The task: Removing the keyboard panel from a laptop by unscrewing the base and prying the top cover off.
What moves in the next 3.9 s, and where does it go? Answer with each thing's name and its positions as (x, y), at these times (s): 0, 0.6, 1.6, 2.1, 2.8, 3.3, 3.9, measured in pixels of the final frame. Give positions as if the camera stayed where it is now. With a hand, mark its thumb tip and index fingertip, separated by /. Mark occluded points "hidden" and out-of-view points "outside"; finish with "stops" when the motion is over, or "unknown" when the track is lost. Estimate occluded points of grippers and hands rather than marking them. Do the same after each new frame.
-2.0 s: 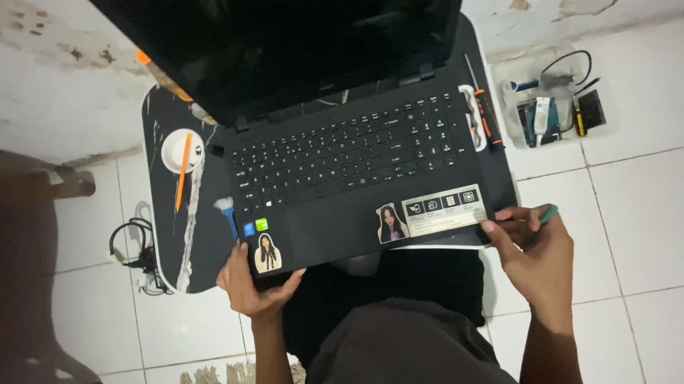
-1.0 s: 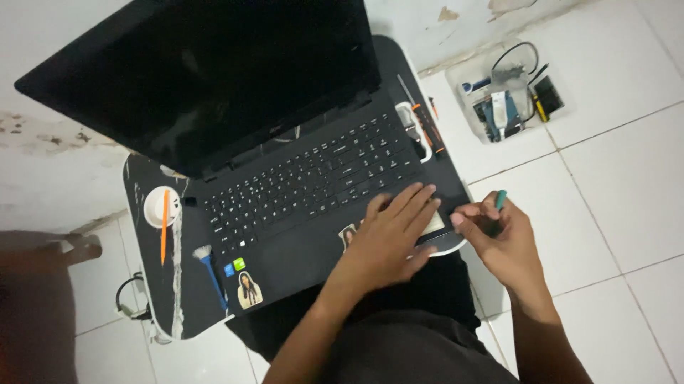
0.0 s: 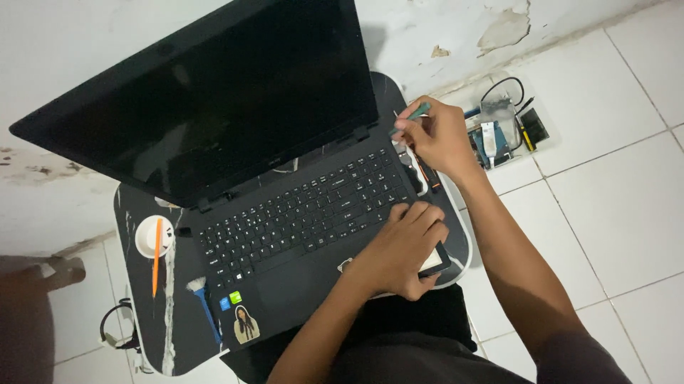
teal pry tool: (413, 116) (415, 125) (409, 128) (406, 130) (408, 129) (409, 127) (404, 123)

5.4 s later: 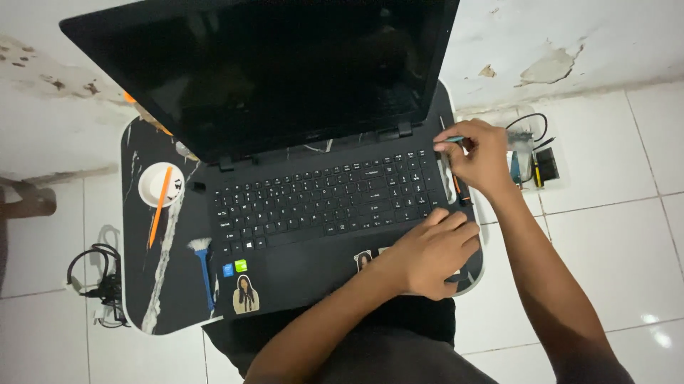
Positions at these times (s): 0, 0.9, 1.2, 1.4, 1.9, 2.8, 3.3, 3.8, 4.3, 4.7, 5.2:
teal pry tool: (453, 140) (451, 135) (450, 139) (453, 141) (465, 137) (442, 133) (447, 129) (444, 132) (464, 129) (476, 119) (500, 267)
left hand: (452, 280)/(465, 251) (460, 275)/(464, 271) (456, 275)/(465, 273) (457, 275)/(468, 273) (392, 175)/(371, 169) (356, 146)/(345, 150) (334, 145)/(325, 158) (337, 148)/(327, 164) (434, 170)/(408, 133) (459, 213)/(419, 145) (437, 287)/(453, 251)
right hand: (434, 140)/(435, 137) (436, 139)/(440, 145) (440, 144)/(442, 145) (446, 141)/(441, 143) (445, 141)/(447, 125) (435, 138)/(437, 143) (439, 131)/(440, 137) (433, 138)/(435, 140) (452, 124)/(447, 127) (468, 113)/(457, 121) (480, 264)/(467, 260)

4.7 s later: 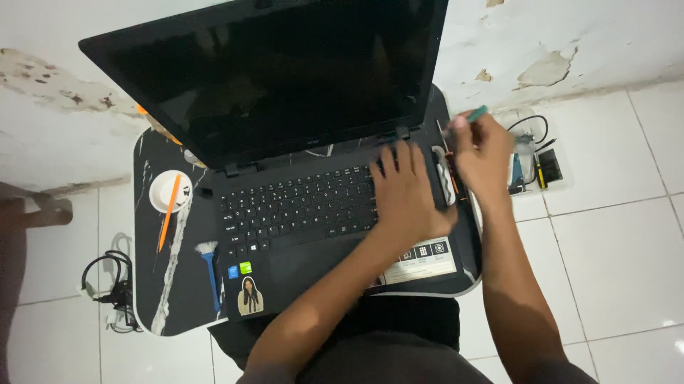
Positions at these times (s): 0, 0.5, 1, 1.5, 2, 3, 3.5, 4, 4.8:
black laptop with stickers: (317, 160) (315, 168) (314, 170) (312, 174) (310, 163) (306, 164) (310, 161) stops
teal pry tool: (468, 119) (497, 265) (485, 274) (498, 145) (434, 102) (428, 105) (441, 110) (431, 113) (442, 113)
left hand: (455, 212)/(414, 147) (436, 286)/(451, 250) (438, 286)/(459, 273) (453, 295)/(458, 284) (452, 300)/(454, 286) (451, 286)/(450, 280) (401, 176)/(377, 158) (402, 151)/(377, 132) (397, 141)/(377, 132)
right hand: (460, 114)/(450, 122) (477, 261)/(465, 259) (454, 278)/(477, 295) (465, 166)/(484, 162) (402, 132)/(427, 125) (415, 109)/(418, 124) (431, 105)/(429, 108) (419, 108)/(420, 113) (434, 108)/(431, 112)

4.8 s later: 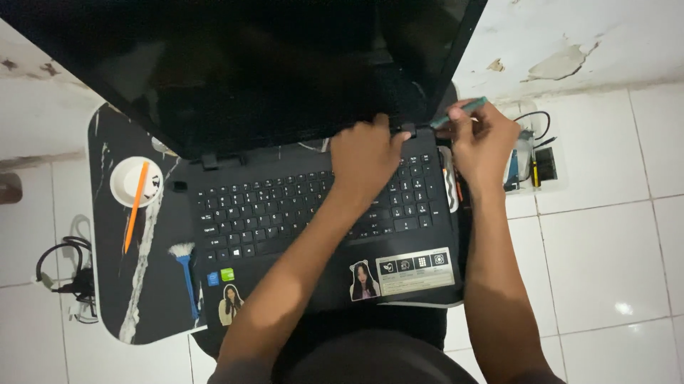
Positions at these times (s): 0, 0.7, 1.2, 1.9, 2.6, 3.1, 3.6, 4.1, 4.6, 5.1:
teal pry tool: (460, 113) (463, 115) (467, 117) (467, 120) (457, 127) (467, 132) (473, 139) (458, 146) (449, 145) (450, 151)
left hand: (405, 140)/(382, 127) (444, 180)/(415, 128) (449, 199)/(411, 129) (458, 193)/(416, 127) (457, 190)/(419, 128) (457, 197)/(418, 128) (461, 199)/(415, 126) (450, 197)/(418, 126) (459, 197)/(419, 126) (453, 195)/(424, 127)
right hand: (451, 106)/(447, 111) (459, 107)/(458, 114) (459, 110)/(458, 124) (457, 111)/(457, 127) (442, 126)/(452, 134) (449, 130)/(459, 137) (447, 138)/(463, 140) (455, 150)/(458, 142) (452, 145)/(443, 143) (456, 148)/(451, 149)

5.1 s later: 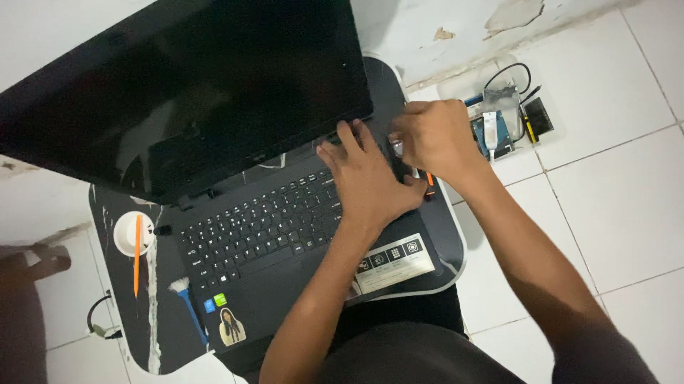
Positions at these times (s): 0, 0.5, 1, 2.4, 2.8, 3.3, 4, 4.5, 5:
teal pry tool: (400, 137) (403, 125) (402, 121) (407, 119) (399, 121) (374, 118) (333, 125) (323, 134) (425, 116)
left hand: (406, 180)/(359, 122) (405, 179)/(357, 121) (397, 164)/(343, 127) (332, 151)/(330, 149) (327, 157)/(329, 148) (305, 185)/(290, 161) (304, 191)/(281, 162) (297, 178)/(287, 164) (355, 270)/(342, 193)
right hand: (404, 133)/(400, 135) (396, 122)/(388, 121) (387, 126)/(388, 122) (393, 124)/(388, 120) (391, 122)/(388, 121) (385, 120)/(366, 116) (314, 130)/(321, 122) (308, 136)/(316, 128) (416, 114)/(446, 81)

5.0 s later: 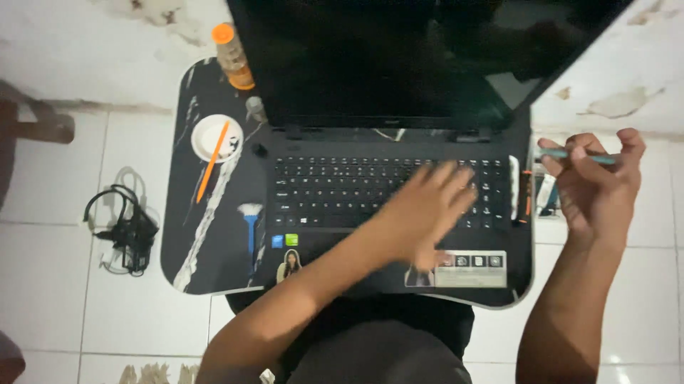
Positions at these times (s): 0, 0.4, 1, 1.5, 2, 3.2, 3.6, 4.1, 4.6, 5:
teal pry tool: (577, 156) (573, 154) (481, 159) (347, 145) (366, 131) (359, 127) (335, 135) hidden hidden hidden
left hand: (447, 265)/(474, 190) (480, 298)/(506, 266) (503, 295)/(528, 284) (499, 295)/(490, 316) (369, 233)/(352, 243) (347, 194)/(323, 162) (371, 285)/(382, 258) (378, 287)/(381, 276) (395, 300)/(402, 287) (393, 304)/(404, 290)
right hand: (572, 150)/(616, 135) (565, 159)/(566, 138) (463, 166)/(458, 146) (338, 159)/(341, 136) (346, 128)/(356, 142) (352, 126)/(348, 126) (350, 145)/(342, 140) (347, 140)/(343, 140) (352, 143)/(345, 144) (345, 142)/(348, 142)

